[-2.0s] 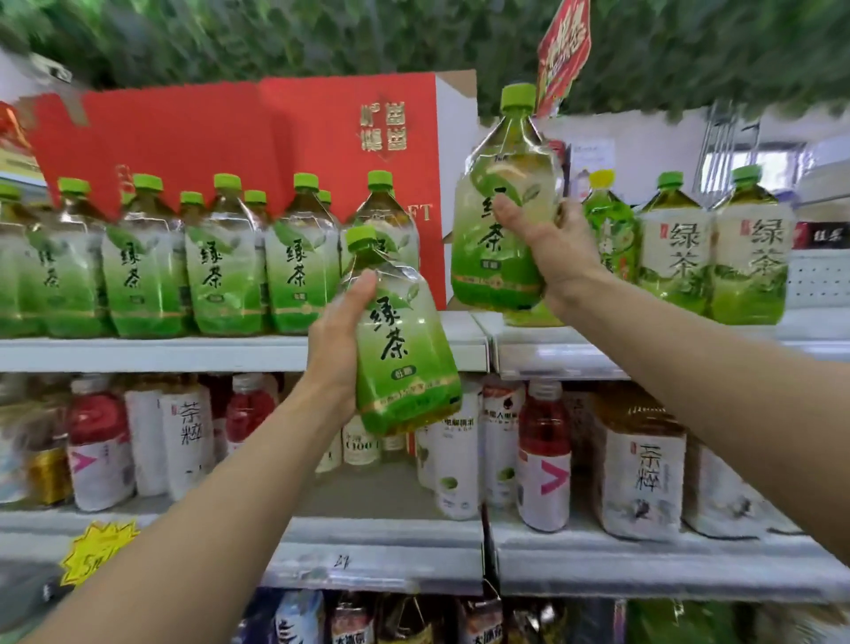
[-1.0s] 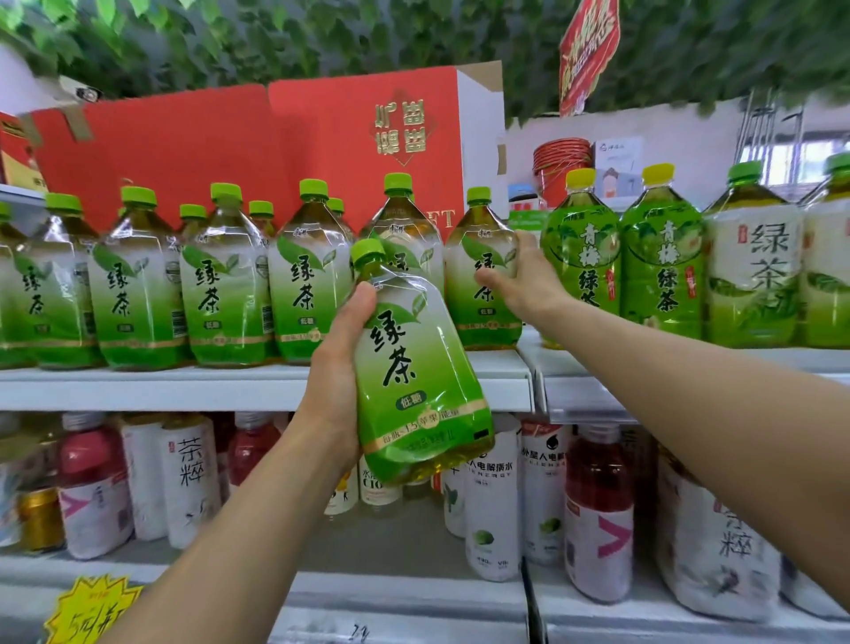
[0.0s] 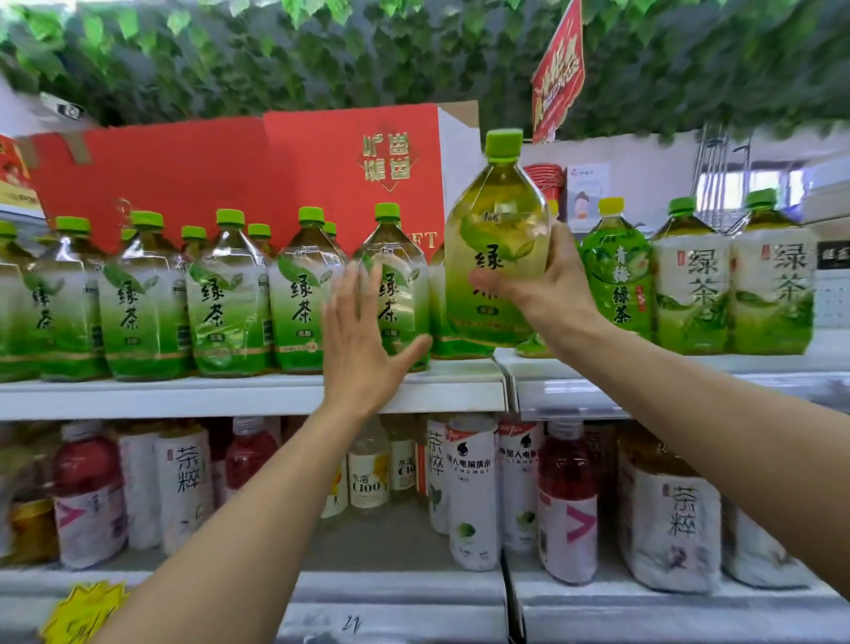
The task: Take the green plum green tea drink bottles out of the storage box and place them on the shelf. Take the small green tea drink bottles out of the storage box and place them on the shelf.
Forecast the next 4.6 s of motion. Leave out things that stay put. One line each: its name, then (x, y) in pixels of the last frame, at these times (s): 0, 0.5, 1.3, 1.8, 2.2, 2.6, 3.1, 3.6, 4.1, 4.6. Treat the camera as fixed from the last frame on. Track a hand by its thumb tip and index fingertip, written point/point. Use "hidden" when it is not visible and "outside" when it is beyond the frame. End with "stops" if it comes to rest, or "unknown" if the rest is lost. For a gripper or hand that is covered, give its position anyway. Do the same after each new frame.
green tea bottle with light green cap: (497, 250) (472, 290) stops
left hand: (427, 336)/(372, 262) (425, 349)/(375, 274) (425, 344)/(377, 272) (461, 478)/(415, 397) outside outside outside outside outside outside
right hand: (470, 278)/(517, 237) (452, 299)/(480, 275) (463, 344)/(493, 306) (504, 460)/(522, 393) outside outside outside outside outside outside

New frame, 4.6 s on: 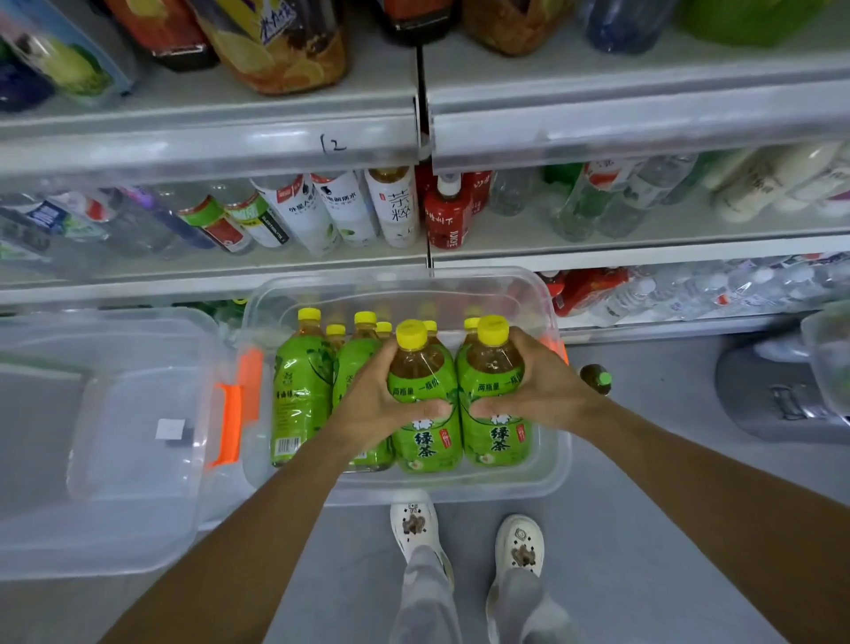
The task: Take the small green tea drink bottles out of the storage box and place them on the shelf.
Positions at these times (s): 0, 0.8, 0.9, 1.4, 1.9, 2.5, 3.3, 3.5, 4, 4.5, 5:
green plum tea bottle with yellow cap: (494, 396) (821, 300) outside hidden hidden hidden hidden hidden hidden hidden hidden
green plum tea bottle with yellow cap: (422, 401) (614, 372) hidden hidden hidden hidden hidden hidden hidden hidden hidden
left hand: (455, 410)/(410, 332) (730, 241)/(490, 76) unknown
right hand: (470, 413)/(480, 338) (831, 301)/(765, 127) unknown

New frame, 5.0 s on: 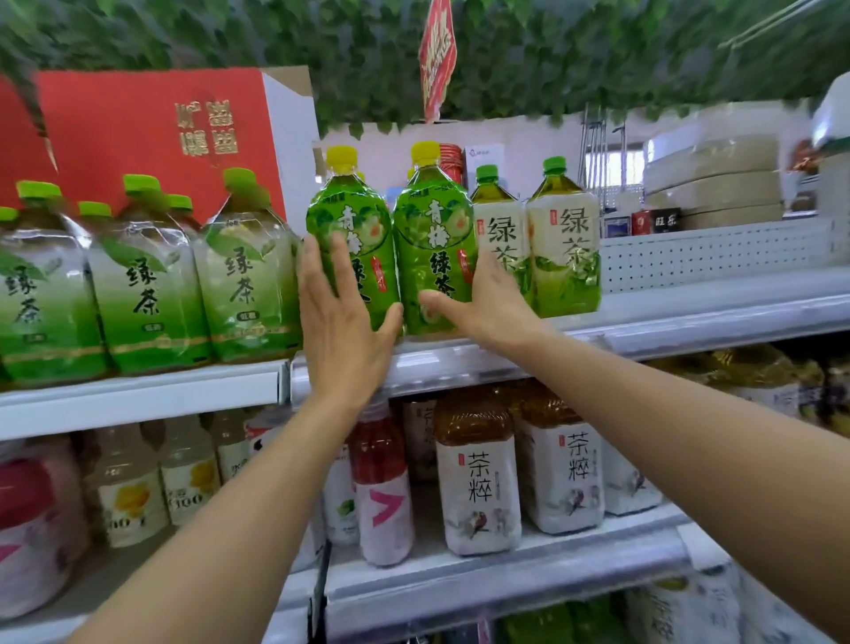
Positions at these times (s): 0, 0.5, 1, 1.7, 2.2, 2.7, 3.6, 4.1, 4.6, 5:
white-label green tea bottle: (497, 242) (497, 242) (510, 248) (521, 247) (654, 228) (737, 226) stops
white-label green tea bottle: (563, 242) (563, 242) (588, 239) (614, 237) (787, 199) (812, 216) (805, 218) stops
left hand: (397, 300)/(326, 232) (568, 282)/(518, 217) (542, 275)/(485, 246) (559, 261)/(523, 258) (686, 239)/(664, 236) (778, 233)/(739, 230) outside/(793, 197) outside/(775, 502) outside outside
right hand: (417, 291)/(473, 244) (554, 258)/(608, 210) (562, 261)/(577, 231) (592, 253)/(596, 243) (786, 217)/(738, 211) (813, 236)/(776, 224) outside outside outside outside

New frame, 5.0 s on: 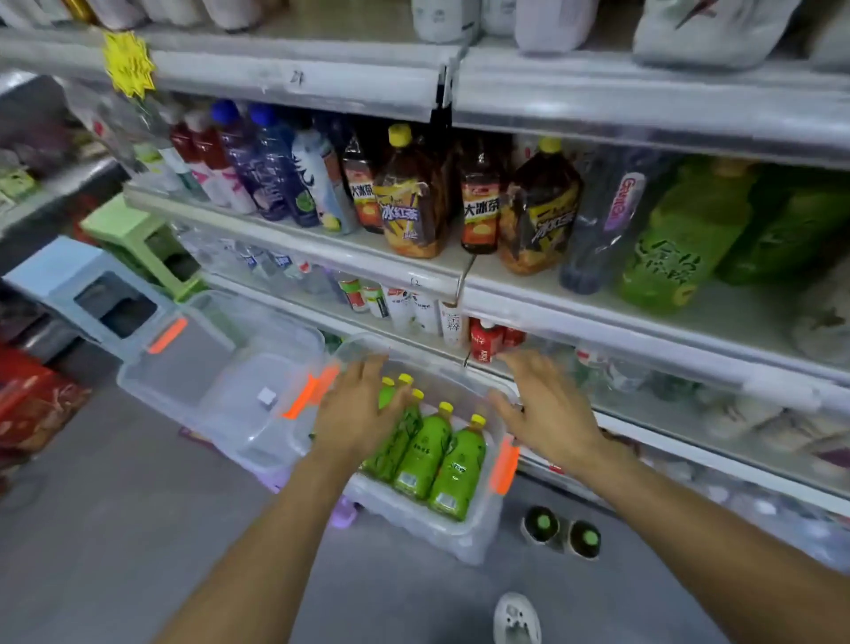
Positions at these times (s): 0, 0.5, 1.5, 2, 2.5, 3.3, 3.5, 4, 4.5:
green plum tea bottle with yellow cap: (394, 436) (394, 436) (414, 452) (427, 432) (486, 360) hidden hidden hidden hidden
green plum tea bottle with yellow cap: (348, 400) (348, 400) (354, 400) (366, 403) (381, 309) hidden hidden hidden hidden
left hand: (406, 387)/(383, 353) (346, 418)/(337, 388) (375, 428)/(351, 371) (373, 415)/(364, 383) (394, 280)/(403, 255) unknown
right hand: (491, 392)/(500, 357) (394, 424)/(418, 407) (384, 429)/(430, 435) (399, 421)/(428, 413) (435, 337)/(483, 327) unknown

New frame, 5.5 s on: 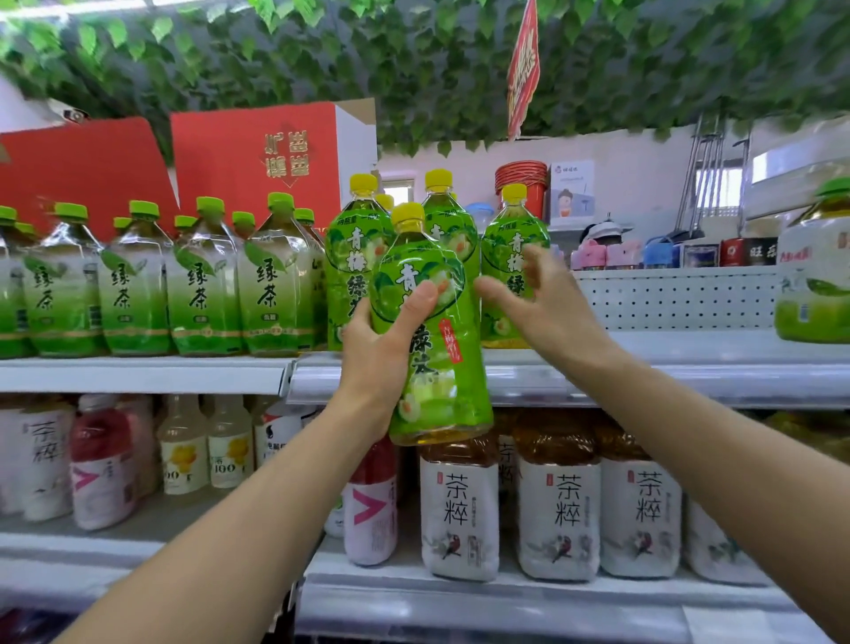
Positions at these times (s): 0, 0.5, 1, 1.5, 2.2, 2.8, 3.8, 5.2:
green plum tea bottle with yellow cap: (428, 332) (552, 248) (633, 246) (611, 266) (584, 271) (584, 264) stops
left hand: (442, 275)/(388, 276) (567, 234)/(504, 206) (546, 311)/(553, 242) (540, 336)/(548, 246) (541, 334)/(543, 243) (502, 431)/(466, 360) outside outside
right hand: (475, 280)/(516, 248) (520, 351)/(562, 266) (602, 291)/(647, 251) (587, 303)/(627, 268) (569, 307)/(577, 287) (547, 427)/(569, 374) outside outside

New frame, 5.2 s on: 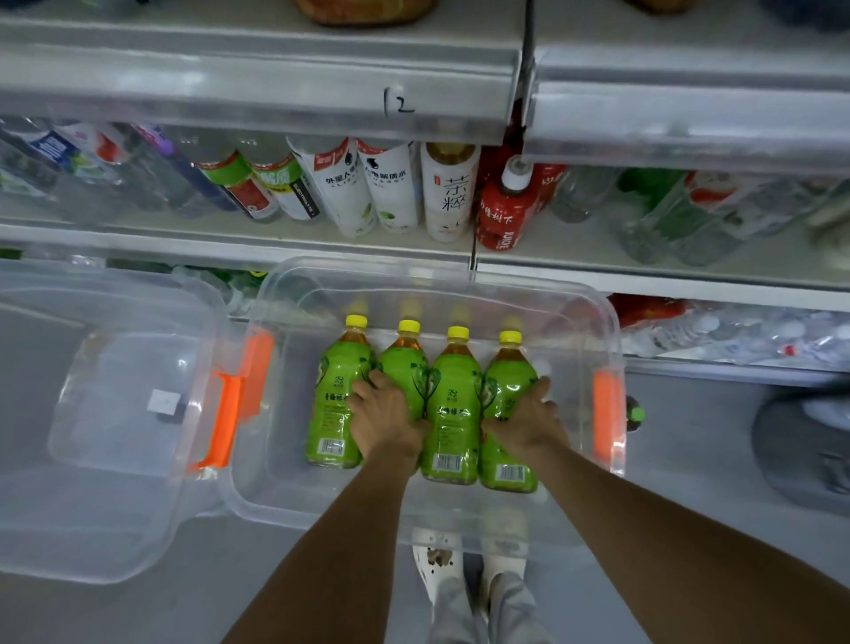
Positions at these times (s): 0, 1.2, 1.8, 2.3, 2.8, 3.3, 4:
green plum tea bottle with yellow cap: (509, 414) (514, 409) (590, 441) hidden hidden hidden hidden
green plum tea bottle with yellow cap: (402, 388) (418, 398) (423, 421) hidden hidden hidden hidden
left hand: (427, 426)/(377, 383) (441, 418)/(383, 371) (431, 450)/(394, 351) unknown
right hand: (485, 421)/(547, 377) (470, 415)/(531, 381) (559, 483)/(587, 340) unknown

